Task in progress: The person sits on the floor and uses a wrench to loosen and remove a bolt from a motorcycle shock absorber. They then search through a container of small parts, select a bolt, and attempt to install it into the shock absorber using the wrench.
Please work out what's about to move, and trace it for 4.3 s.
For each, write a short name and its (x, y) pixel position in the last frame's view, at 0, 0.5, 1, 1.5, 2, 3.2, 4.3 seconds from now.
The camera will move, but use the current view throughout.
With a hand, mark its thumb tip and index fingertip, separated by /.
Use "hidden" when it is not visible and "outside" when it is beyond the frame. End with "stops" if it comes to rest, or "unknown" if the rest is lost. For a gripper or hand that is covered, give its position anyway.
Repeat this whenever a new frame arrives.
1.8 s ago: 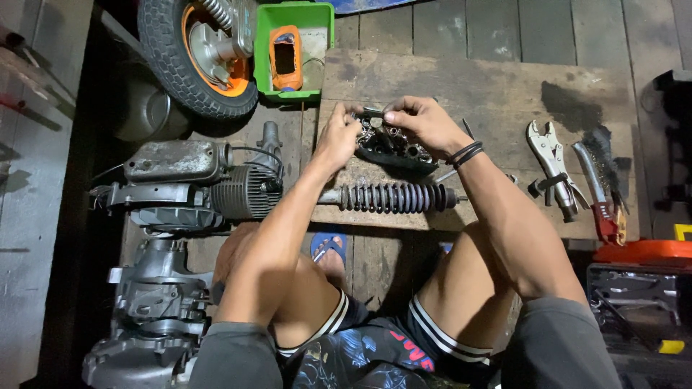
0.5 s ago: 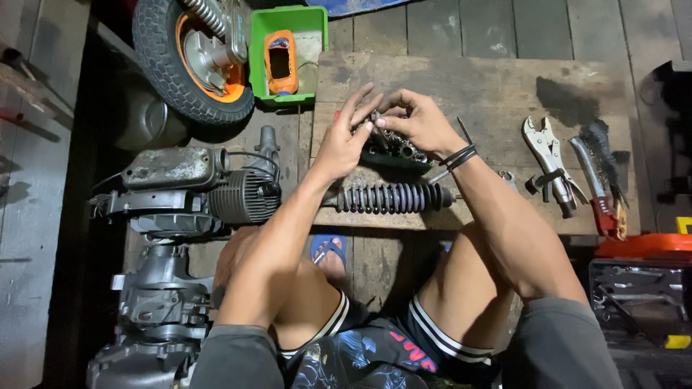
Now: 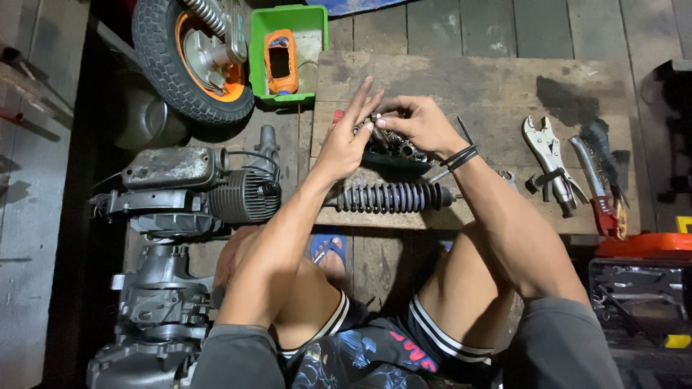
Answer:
small metal nut: (375, 117) (377, 113) (376, 116) (376, 119) (380, 120) (411, 119) (446, 135)
large dark open-end wrench: hidden hidden hidden hidden hidden (473, 162) (485, 145)
left hand: (370, 128)/(371, 78) (368, 130)/(369, 96) (372, 125)/(375, 109) (374, 128)/(375, 113) (381, 127)/(379, 113) (413, 129)/(410, 113) (446, 141)/(447, 127)
right hand: (375, 123)/(375, 105) (374, 121)/(377, 104) (375, 122)/(378, 104) (380, 128)/(383, 105) (460, 126)/(463, 123) (477, 171)/(482, 155) (492, 147)/(493, 139)

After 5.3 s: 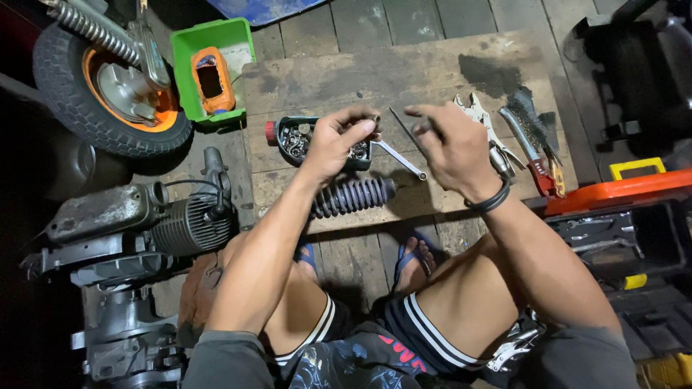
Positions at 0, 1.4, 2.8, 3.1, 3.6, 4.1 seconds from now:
small metal nut: (375, 119) (382, 142) (385, 130) (385, 135) stops
large dark open-end wrench: (430, 128) (416, 144) (423, 142) (417, 138) stops
left hand: (377, 126)/(379, 111) (373, 146)/(381, 132) (383, 138)/(384, 118) (383, 143)/(379, 121) (383, 146)/(381, 130) (386, 144)/(388, 119)
right hand: (417, 125)/(409, 112) (397, 143)/(394, 129) (408, 146)/(416, 127) (412, 142)/(418, 126) (403, 148)/(411, 129) (398, 153)/(412, 138)

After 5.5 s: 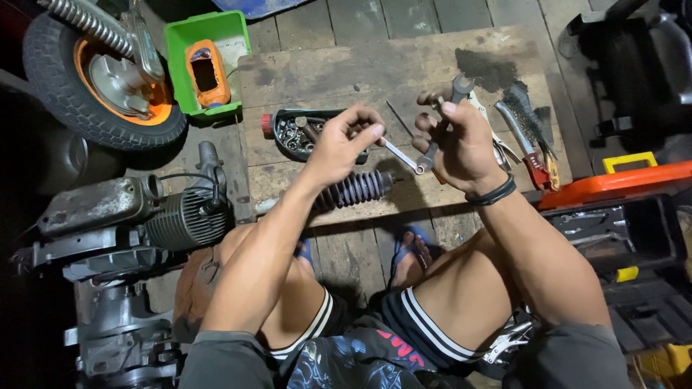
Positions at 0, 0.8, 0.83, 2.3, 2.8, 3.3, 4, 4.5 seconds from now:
small metal nut: (379, 136) (399, 153) (399, 152) (396, 157) (397, 158) (392, 153) (386, 144) (385, 143)
large dark open-end wrench: (444, 123) (438, 127) (439, 129) (435, 119) (436, 127) (436, 123) (419, 137) (415, 141)
left hand: (381, 129)/(383, 125) (399, 157)/(399, 150) (398, 158)/(398, 151) (395, 164)/(393, 157) (394, 166)/(394, 158) (385, 159)/(384, 147) (383, 151)/(385, 134) (383, 148)/(386, 132)
right hand: (441, 104)/(429, 97) (470, 87)/(467, 82) (477, 84)/(472, 81) (413, 125)/(413, 118) (507, 94)/(421, 111) (435, 132)/(419, 121) (416, 140)/(416, 144) (418, 136)/(419, 149)

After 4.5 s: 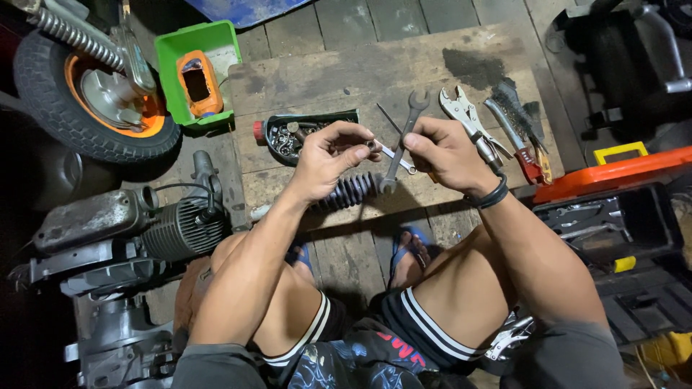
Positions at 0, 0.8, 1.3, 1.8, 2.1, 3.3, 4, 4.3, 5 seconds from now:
small metal nut: (374, 145) (360, 133) (362, 136) (375, 144) (388, 146) (377, 144) (373, 132) (374, 131) (370, 137)
large dark open-end wrench: (403, 142) (449, 164) (450, 165) (488, 143) hidden hidden hidden hidden hidden
short silver open-end wrench: (453, 175) (453, 175) (453, 175) (453, 175) (453, 175) (486, 153) hidden hidden hidden
left hand: (372, 150)/(374, 134) (360, 142)/(355, 128) (362, 145)/(357, 130) (375, 153)/(375, 137) (387, 155)/(387, 141) (377, 150)/(377, 137) (370, 136)/(366, 110) (371, 137)/(366, 107) (373, 145)/(365, 114)
right hand: (407, 136)/(408, 149) (437, 143)/(443, 143) (434, 143)/(445, 142) (485, 136)/(495, 126) (460, 174)/(468, 172) (453, 160)/(463, 158) (430, 148)/(423, 137) (420, 150)/(413, 139) (412, 155)/(406, 147)

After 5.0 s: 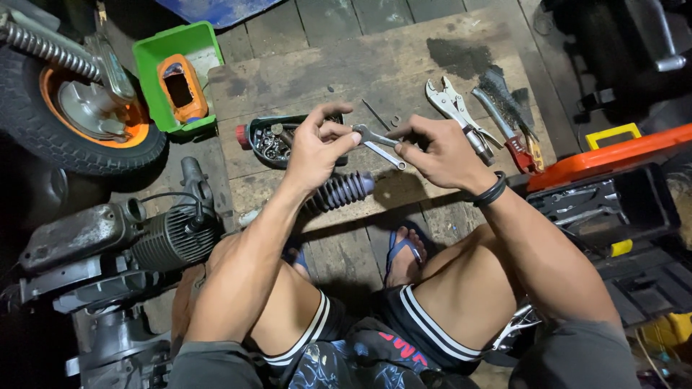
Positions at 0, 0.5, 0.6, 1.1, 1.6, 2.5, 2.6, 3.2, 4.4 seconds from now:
small metal nut: (356, 131) (362, 132) (361, 132) (346, 124) (313, 120) (323, 125) (336, 131) (356, 150) (390, 159)
short silver open-end wrench: (383, 139) (386, 143) (385, 143) (386, 134) (407, 149) (400, 155) (388, 146) stops
left hand: (359, 139)/(349, 107) (363, 141)/(356, 111) (362, 138)/(357, 110) (351, 132)/(343, 113) (312, 124)/(313, 112) (321, 132)/(318, 115) (334, 140)/(329, 120) (354, 157)/(350, 133) (339, 198)/(338, 170)
right hand: (399, 147)/(392, 139) (401, 147)/(394, 140) (403, 145)/(395, 138) (402, 141)/(402, 135) (419, 154)/(424, 144) (397, 159)/(397, 152) (376, 153)/(382, 142) (361, 153)/(359, 139) (395, 163)/(398, 153)

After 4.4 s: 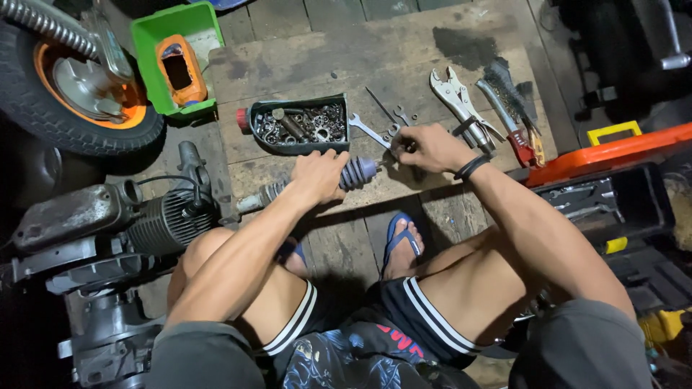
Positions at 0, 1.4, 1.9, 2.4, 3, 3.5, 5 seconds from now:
small metal nut: (394, 153) (384, 155) (381, 156) (382, 157) (380, 157) (377, 158) (382, 162)
right hand: (399, 157)/(402, 147) (386, 151)/(391, 155) (386, 162)/(386, 150) (379, 149)/(392, 167) (376, 162)/(391, 154) (373, 151)/(395, 167) (379, 156)/(392, 173)

